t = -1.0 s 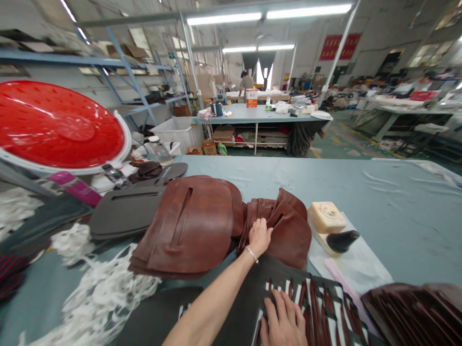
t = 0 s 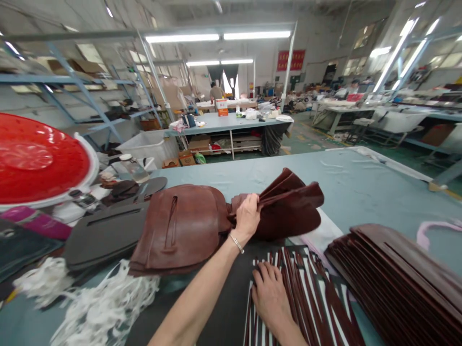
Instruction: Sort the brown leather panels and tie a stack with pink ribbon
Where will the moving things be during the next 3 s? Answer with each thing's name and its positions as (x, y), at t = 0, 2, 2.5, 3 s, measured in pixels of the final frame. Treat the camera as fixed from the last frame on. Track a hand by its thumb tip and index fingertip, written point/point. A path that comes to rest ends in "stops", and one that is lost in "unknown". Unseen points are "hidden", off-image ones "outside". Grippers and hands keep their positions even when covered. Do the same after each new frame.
thick stack of black-backed brown leather panels: (289, 298) outside outside outside
left hand: (258, 207)/(259, 205) (238, 303)/(218, 295) unknown
right hand: (256, 287)/(253, 276) (360, 335)/(353, 337) outside/(312, 333) (281, 326)/(290, 302)

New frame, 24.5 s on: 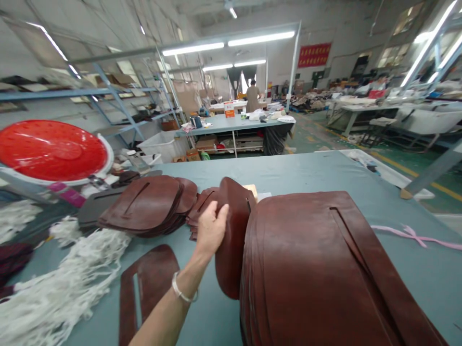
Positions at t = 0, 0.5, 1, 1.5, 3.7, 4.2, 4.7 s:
thick stack of black-backed brown leather panels: hidden hidden (319, 297) (366, 285) hidden hidden hidden
pink ribbon: (411, 235) (411, 235) (411, 235) (412, 239) hidden (349, 215) (301, 236)

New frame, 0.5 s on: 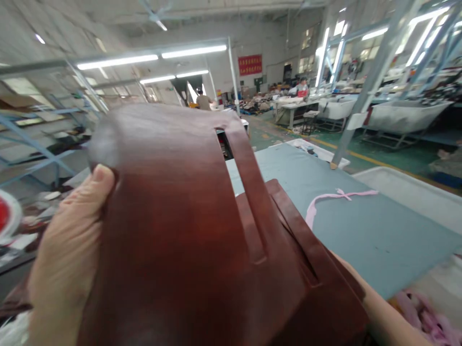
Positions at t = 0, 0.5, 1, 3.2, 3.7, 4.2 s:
thick stack of black-backed brown leather panels: hidden (273, 272) (300, 246) hidden hidden hidden
pink ribbon: (336, 196) (336, 196) (336, 198) hidden (288, 195) (254, 226)

